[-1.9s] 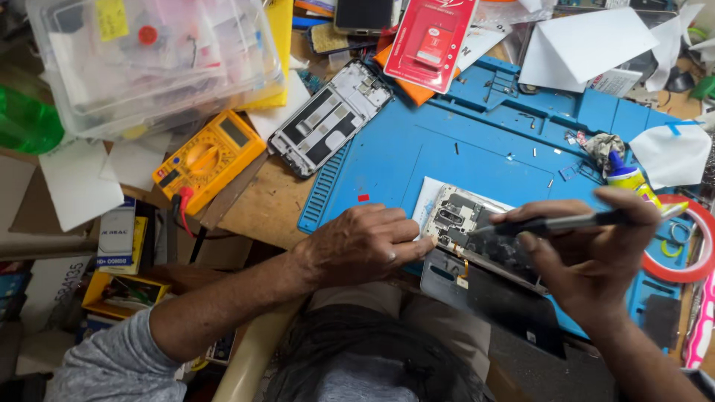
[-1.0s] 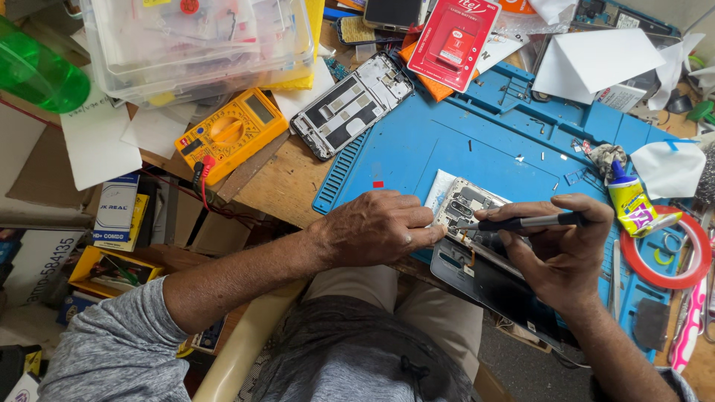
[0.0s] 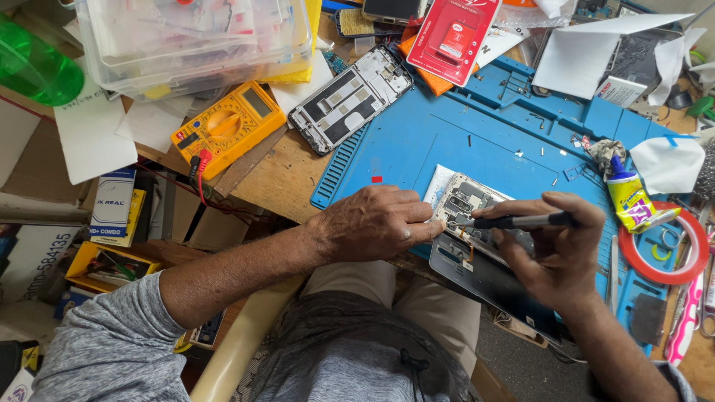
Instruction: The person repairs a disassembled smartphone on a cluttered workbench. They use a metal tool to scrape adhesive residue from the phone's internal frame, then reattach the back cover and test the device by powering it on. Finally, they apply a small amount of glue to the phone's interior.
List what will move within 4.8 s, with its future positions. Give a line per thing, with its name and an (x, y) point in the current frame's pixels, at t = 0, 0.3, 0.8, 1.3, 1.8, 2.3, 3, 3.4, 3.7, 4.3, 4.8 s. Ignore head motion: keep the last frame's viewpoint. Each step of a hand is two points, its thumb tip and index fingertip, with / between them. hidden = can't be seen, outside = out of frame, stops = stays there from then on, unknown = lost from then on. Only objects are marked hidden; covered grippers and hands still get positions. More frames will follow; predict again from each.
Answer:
white smartphone: (487, 221) (461, 208) (457, 206) (465, 193) (467, 203) (502, 228) (501, 228) (503, 231) (506, 221) (502, 236) (497, 210)
phone back cover: (494, 287) (494, 287) (494, 287) (494, 287) (494, 287) (494, 287) (502, 230) (505, 232) (509, 224) (507, 241) (501, 214)
black and silver screwdriver: (520, 222) (470, 218) (479, 212) (470, 223) (485, 213) (661, 195) (624, 243) stops
left hand: (419, 236)/(438, 225) (418, 239)/(437, 225) (419, 233)/(435, 223) (421, 231)/(435, 222) (419, 233)/(437, 223) (426, 233)/(437, 225) (447, 203)/(433, 201) (442, 201)/(445, 170) (448, 204)/(452, 172) (493, 192)/(513, 186) (486, 151)/(501, 160)
right hand: (493, 236)/(540, 195) (467, 235)/(467, 191) (475, 226)/(478, 186) (475, 231)/(469, 199) (480, 226)/(479, 190) (634, 202)/(659, 181) (512, 281)/(525, 216) (515, 278)/(522, 217) (501, 272)/(550, 219) (546, 192)/(531, 185) (525, 213)/(513, 209)

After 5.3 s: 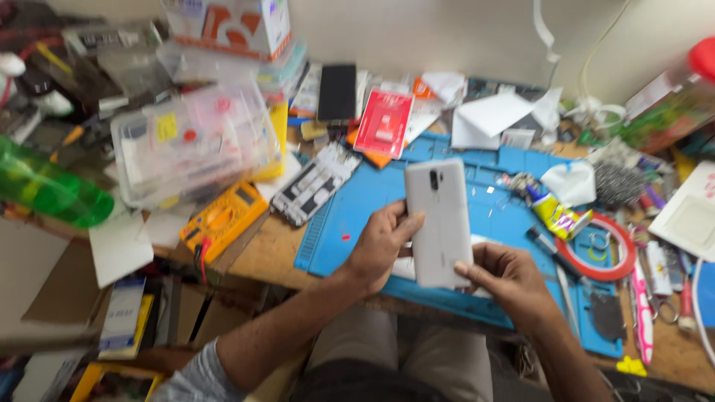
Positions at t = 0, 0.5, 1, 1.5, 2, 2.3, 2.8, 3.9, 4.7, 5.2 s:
white smartphone: (439, 223) (452, 245) (460, 251) (459, 251) (447, 214) (436, 220) (449, 207) (451, 215) (444, 143) (435, 149)
phone back cover: (439, 223) (453, 245) (461, 251) (459, 252) (446, 215) (435, 220) (450, 205) hidden hidden hidden
left hand: (421, 216)/(431, 213) (436, 234)/(450, 227) (434, 198)/(444, 196) (430, 203)/(441, 199) (392, 183)/(407, 173) (410, 212)/(417, 206) (428, 208)/(432, 185) (423, 189)/(440, 197) (410, 101)/(466, 107) (398, 109)/(455, 114)
right hand: (462, 263)/(456, 257) (482, 225)/(470, 227) (482, 233)/(471, 227) (476, 239)/(469, 231) (477, 255)/(473, 235) (463, 265)/(469, 228) (462, 258)/(472, 216) (474, 233)/(492, 205) (459, 179)/(450, 174) (447, 187)/(441, 180)

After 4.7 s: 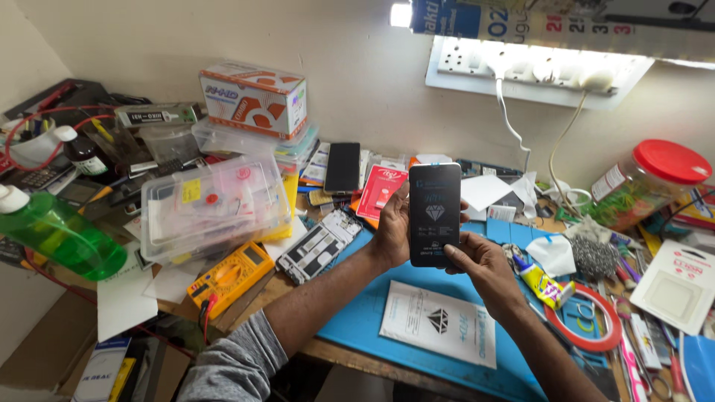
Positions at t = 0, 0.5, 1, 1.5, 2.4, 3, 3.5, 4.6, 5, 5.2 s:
white smartphone: (435, 216) (427, 220) (426, 222) (433, 216) (458, 219) (463, 218) (475, 214) (447, 224) stops
left hand: (405, 179)/(454, 186) (395, 184)/(444, 191) (395, 184)/(445, 191) (422, 195)/(429, 185) (445, 216)/(447, 190) (444, 216)/(445, 205) (449, 221)/(454, 205) (442, 214)/(444, 202) stops
right hand: (449, 248)/(441, 243) (438, 254)/(433, 247) (435, 254)/(428, 247) (444, 250)/(439, 245) (467, 240)/(467, 226) (469, 239)/(470, 225) (481, 234)/(482, 220) (464, 242)/(473, 219) stops

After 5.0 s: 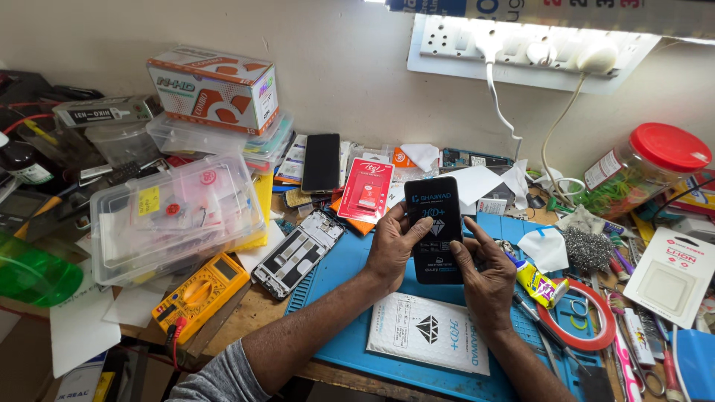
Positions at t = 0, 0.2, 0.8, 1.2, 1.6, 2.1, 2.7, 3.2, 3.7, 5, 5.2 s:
white smartphone: (435, 230) (435, 232) (426, 235) (438, 245) (442, 255) (445, 252) (432, 270) (410, 286) (410, 292) (415, 327) (418, 328)
phone back cover: hidden hidden hidden hidden hidden hidden hidden (406, 305) hidden (412, 333) (415, 332)
left hand: (430, 221)/(432, 206) (431, 221)/(433, 206) (412, 197)/(417, 189) (428, 216)/(434, 208) (437, 228)/(445, 214) (425, 212)/(431, 200) (434, 281)/(396, 225) (416, 308)/(397, 244) (416, 306)/(396, 245) (374, 337)/(379, 282) (374, 347)/(380, 290)
right hand: (453, 249)/(465, 222) (453, 249)/(462, 222) (439, 259)/(437, 243) (457, 249)/(468, 218) (466, 238)/(473, 216) (460, 282)/(455, 266) (444, 318)/(449, 286) (432, 346)/(428, 303) (439, 354)/(428, 307) (443, 372)/(438, 303) (451, 367)/(440, 301)

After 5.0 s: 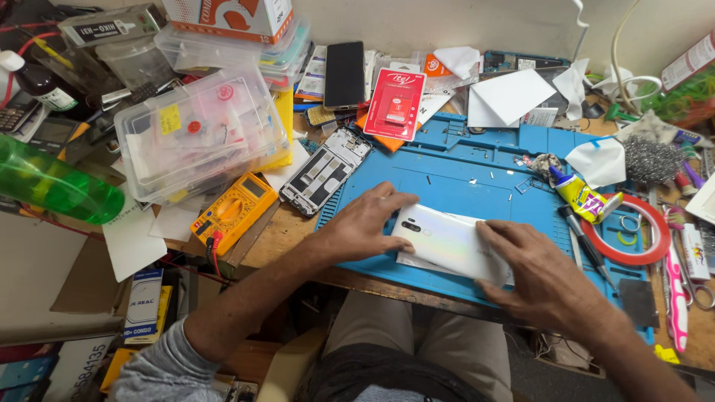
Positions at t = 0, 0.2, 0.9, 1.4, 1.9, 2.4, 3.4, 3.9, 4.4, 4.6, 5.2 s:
phone back cover: (452, 242) (456, 243) (455, 237) (446, 290) (445, 297) (442, 282) (445, 290) stops
yellow glue tube: (583, 198) (583, 198) (583, 198) (583, 198) (583, 198) (583, 198) (575, 180) (499, 297) (496, 324) (504, 330) (540, 280)
blue glue cap: (556, 173) (556, 173) (556, 173) (556, 173) (556, 173) (556, 173) (556, 173) (453, 305) (454, 340) (467, 332) (388, 276)
left hand: (408, 252)/(414, 199) (409, 261)/(415, 208) (408, 251)/(415, 197) (380, 272)/(390, 264) (382, 309)/(397, 272) (319, 142)/(321, 119) (441, 193)/(447, 164) (458, 298)/(488, 275) (465, 342)/(479, 298) (450, 330)/(456, 304) (376, 267)/(380, 271)
right hand: (480, 285)/(478, 220) (489, 281)/(480, 218) (488, 274)/(475, 213) (495, 328)/(479, 293) (486, 338)/(479, 298) (479, 284)/(486, 266) (584, 201)/(594, 172) (540, 315)/(553, 268) (523, 335)/(533, 292) (526, 341)/(526, 319) (526, 286)/(524, 267)

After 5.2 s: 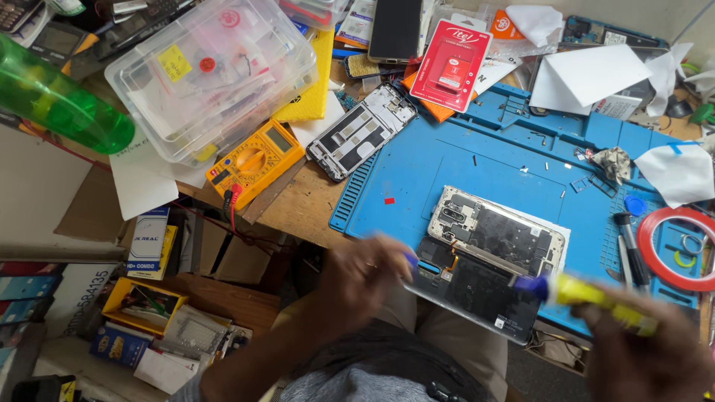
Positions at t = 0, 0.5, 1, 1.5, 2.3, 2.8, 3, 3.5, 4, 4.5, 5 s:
yellow glue tube: (592, 299) (474, 202) (463, 204) (459, 205) (465, 193) (470, 186) (471, 183) (476, 177) (481, 173) (502, 184) (527, 196)
blue glue cap: (410, 260) (402, 213) (406, 215) (405, 213) (407, 216) (406, 217) hidden hidden hidden hidden hidden
left hand: (409, 260)/(412, 265) (400, 214)/(400, 210) (399, 212)/(401, 209) (398, 212)/(399, 209) (399, 214)/(400, 211) (400, 215)/(403, 212) (409, 227)/(416, 216) (430, 248)/(441, 222) (431, 249)/(442, 224) stops
right hand: (575, 304)/(577, 282) (484, 209)/(477, 189) (478, 210)/(464, 192) (472, 210)/(460, 194) (478, 198)/(469, 180) (483, 192)/(472, 171) (484, 187)/(475, 167) (487, 181)/(482, 161) (491, 177)/(488, 158) (511, 189)/(510, 170) (531, 200)/(529, 184)

